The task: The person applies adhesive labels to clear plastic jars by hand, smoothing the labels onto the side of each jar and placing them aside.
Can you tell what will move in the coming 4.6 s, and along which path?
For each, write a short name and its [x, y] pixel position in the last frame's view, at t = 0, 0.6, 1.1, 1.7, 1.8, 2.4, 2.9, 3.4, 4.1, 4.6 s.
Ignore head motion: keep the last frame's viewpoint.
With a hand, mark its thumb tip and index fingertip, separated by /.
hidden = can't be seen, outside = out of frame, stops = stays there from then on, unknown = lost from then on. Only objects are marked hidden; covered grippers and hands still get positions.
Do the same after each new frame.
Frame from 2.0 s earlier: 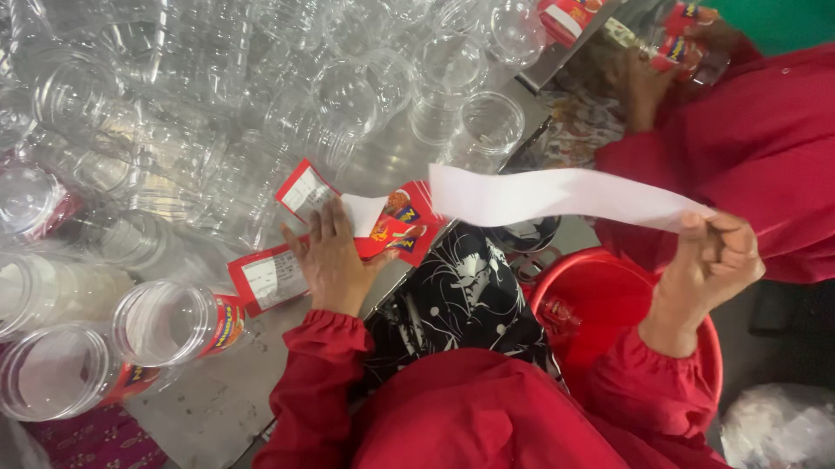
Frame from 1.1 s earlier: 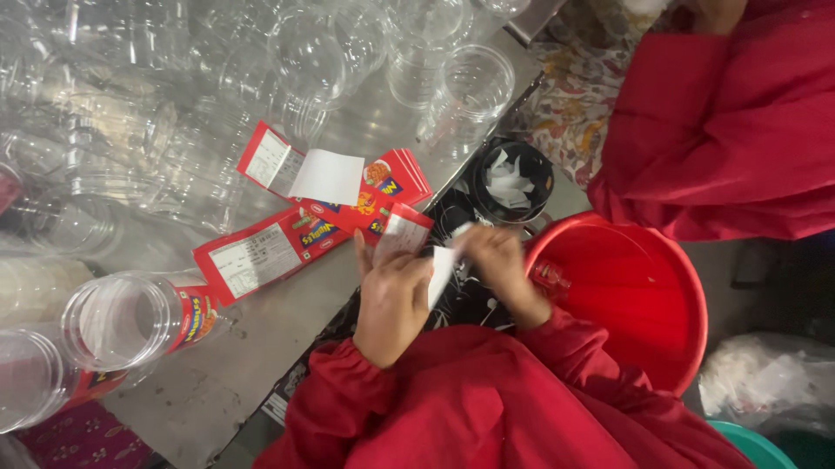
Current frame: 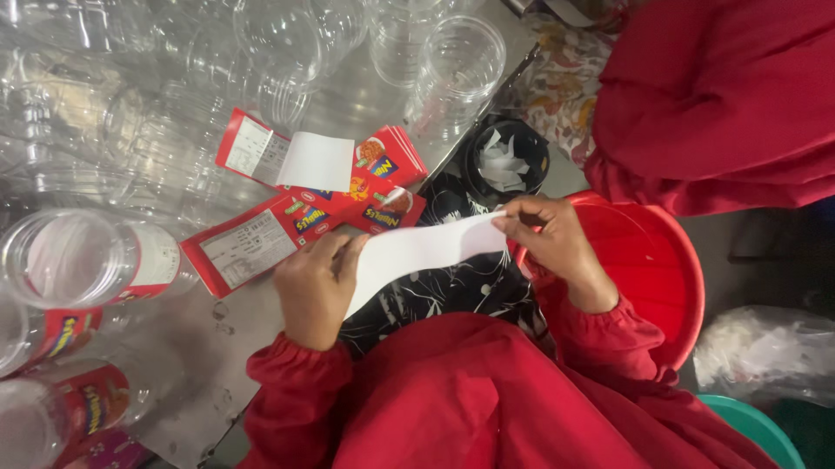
red Nibbles label: [424, 248] [426, 273] [417, 220] [488, 188] [472, 204] [480, 194] [607, 215] [480, 287] [495, 214] [518, 248]
clear plastic jar: [454, 72] [454, 72] [454, 72] [454, 72] [454, 72] [454, 72] [477, 137] [495, 289] [507, 207] [500, 246]
left hand: [372, 243]/[363, 241] [417, 259]/[417, 253] [390, 207]/[388, 202] [461, 164]/[441, 183] [442, 176]/[423, 196] [453, 180]/[445, 189] [507, 181]/[517, 156] [463, 275]/[479, 237] [461, 240]/[455, 193] [508, 287]/[503, 270]
right hand: [495, 221]/[495, 221] [435, 254]/[426, 242] [480, 194]/[491, 173] [568, 203]/[575, 206] [535, 171]/[532, 155] [486, 260]/[494, 231] [637, 209]/[638, 197] [506, 229]/[515, 220] [515, 279]/[514, 270] [541, 248]/[565, 194]

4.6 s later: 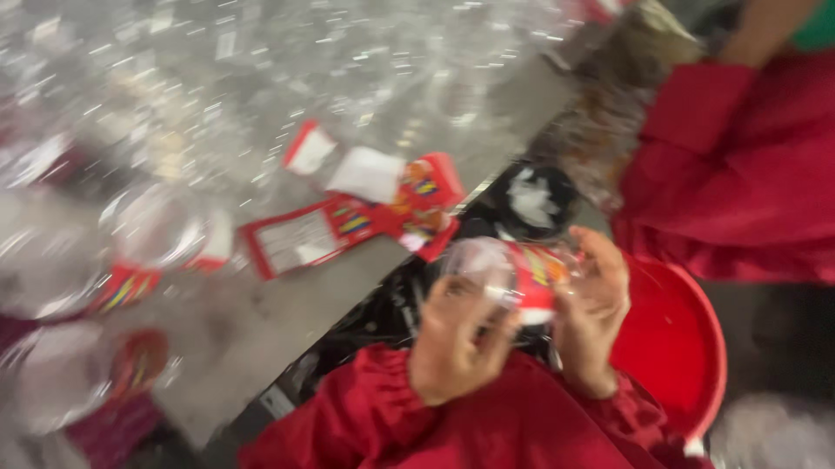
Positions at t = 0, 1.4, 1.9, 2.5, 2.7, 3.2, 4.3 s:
clear plastic jar: [515, 276] [215, 389] [682, 382] hidden hidden hidden hidden
labelled clear plastic jar: [170, 228] [94, 324] [712, 326] hidden hidden hidden hidden
red Nibbles label: [368, 175] [368, 175] [368, 175] [418, 184] [434, 187] [477, 196] [448, 247]
left hand: [519, 313]/[516, 296] [301, 345]/[234, 323] [412, 245]/[434, 209] [438, 219]/[450, 208] [452, 231]/[463, 220] [465, 218]/[469, 207] [426, 265]/[417, 253]
right hand: [555, 285]/[582, 238] [261, 335]/[231, 321] [683, 350]/[689, 333] [395, 233]/[393, 218] [388, 239]/[385, 228] [436, 270]/[431, 265] [464, 265]/[454, 253]

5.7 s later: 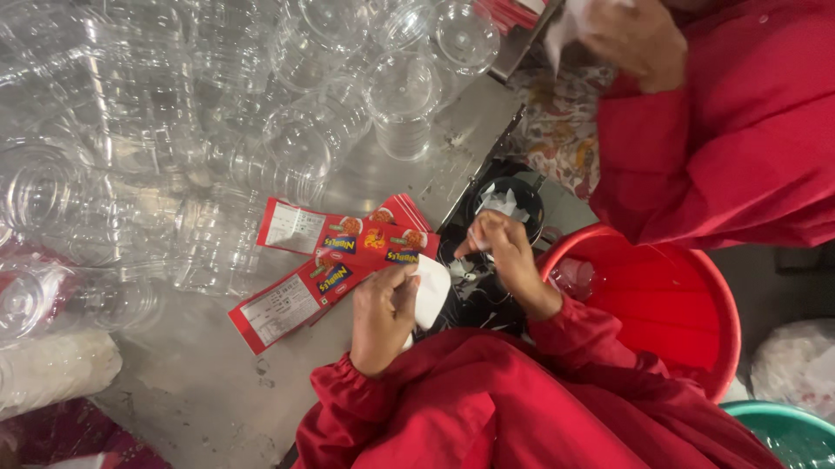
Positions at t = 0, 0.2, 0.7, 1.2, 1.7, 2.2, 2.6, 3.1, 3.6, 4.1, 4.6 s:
red Nibbles label: [428, 289] [428, 287] [402, 265] [500, 224] [618, 234] [565, 273] [468, 305] [494, 261] [491, 257] [478, 221] [524, 259]
clear plastic jar: [298, 167] [298, 167] [298, 167] [298, 167] [398, 235] [450, 286] [491, 296] [514, 250] [507, 243] [488, 215] [502, 259]
left hand: [417, 279]/[414, 270] [419, 276]/[416, 265] [383, 261]/[381, 257] [393, 207]/[319, 170] [427, 301]/[454, 264] [407, 279]/[394, 272] [446, 297]/[448, 263] [464, 258]/[452, 230] [456, 253]/[451, 224] [461, 269]/[445, 226] [515, 312]/[499, 280]
right hand: [487, 222]/[479, 240] [435, 274]/[434, 262] [499, 201]/[505, 202] [523, 221]/[519, 210] [641, 215]/[634, 205] [569, 239]/[563, 236] [528, 237]/[541, 237] [581, 223]/[536, 217] [535, 236]/[541, 200] [490, 298]/[505, 292] [547, 241]/[530, 205]

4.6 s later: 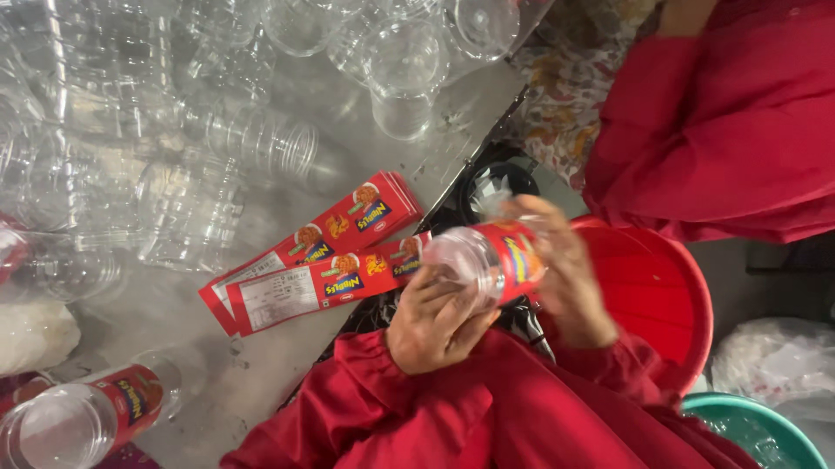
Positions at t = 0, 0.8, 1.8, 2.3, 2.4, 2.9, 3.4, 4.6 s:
red Nibbles label: [326, 283] [419, 323] [400, 277] [440, 265] [439, 298] [440, 319] [428, 286] [647, 239]
clear plastic jar: [404, 78] [404, 78] [404, 78] [404, 78] [404, 78] [404, 78] [404, 78] [450, 163]
left hand: [500, 312]/[486, 279] [413, 307]/[416, 299] [389, 273]/[389, 271] [422, 299]/[413, 273] [463, 323]/[463, 291] [423, 305]/[420, 279] [410, 282]/[410, 274] [471, 197]/[439, 137]
right hand: [538, 240]/[524, 201] [427, 303]/[426, 298] [486, 233]/[482, 234] [471, 269]/[463, 268] [464, 298]/[464, 290] [443, 301]/[452, 298] [501, 222]/[489, 240] [656, 226]/[657, 226]

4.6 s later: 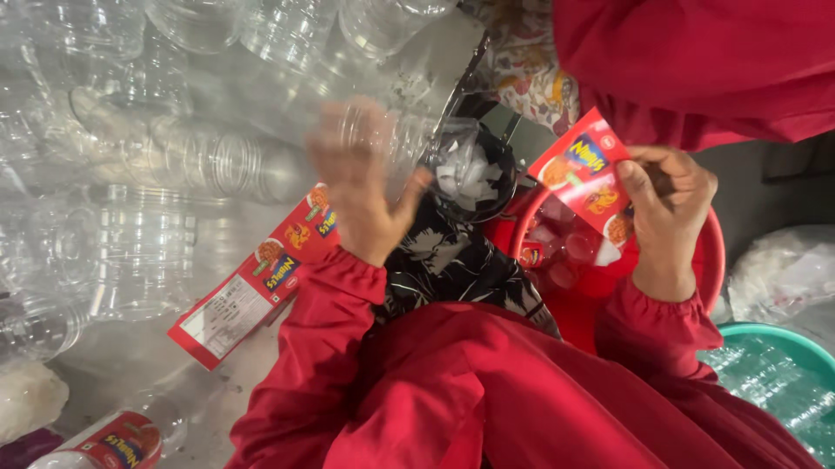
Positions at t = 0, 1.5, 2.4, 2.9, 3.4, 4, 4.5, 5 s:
red Nibbles label: [590, 180] [423, 238] [536, 254] hidden hidden hidden hidden hidden
clear plastic jar: [391, 141] [412, 219] [532, 250] hidden hidden hidden hidden hidden
red Nibbles label: [267, 276] [267, 276] [267, 276] [292, 255] [375, 277] [364, 279] [361, 267] [364, 237]
left hand: [429, 171]/[376, 115] [370, 253]/[362, 219] [398, 265]/[379, 243] [342, 255]/[329, 249] [397, 292]/[379, 261] [384, 277]/[384, 267] [376, 267]/[375, 263] [341, 246]/[328, 230]
right hand: [626, 161]/[627, 160] [476, 253]/[479, 240] [550, 244]/[538, 207] [373, 251]/[356, 232] [432, 279]/[428, 270] [446, 199]/[432, 210] [457, 190]/[448, 196] [401, 279]/[403, 278]

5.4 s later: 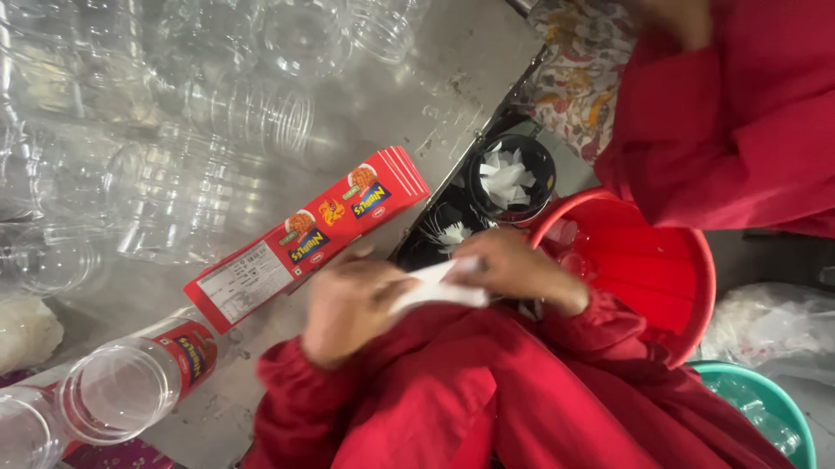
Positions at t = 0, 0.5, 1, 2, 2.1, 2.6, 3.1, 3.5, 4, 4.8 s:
red Nibbles label: [440, 287] [422, 275] [441, 273] [412, 244] [401, 225] [560, 203] [596, 206] [546, 270] [471, 286] [501, 241]
clear plastic jar: [303, 46] [303, 46] [303, 46] [303, 46] [303, 46] [303, 46] [416, 205] [459, 289] [489, 277] [495, 251]
left hand: [418, 282]/[407, 279] [421, 263]/[407, 263] [426, 265]/[416, 258] [386, 230]/[380, 218] [372, 215]/[371, 212] [329, 35]/outside [405, 220]/[421, 176] [423, 277]/[423, 250] [438, 286]/[439, 229] [470, 268]/[452, 212]
right hand: [459, 277]/[453, 269] [469, 227]/[470, 221] [441, 259]/[447, 250] [486, 181]/[498, 176] [476, 218]/[492, 192] [565, 199]/[567, 187] [621, 192]/[616, 180] [549, 224]/[544, 218] [510, 277]/[513, 231] [491, 262]/[504, 238]

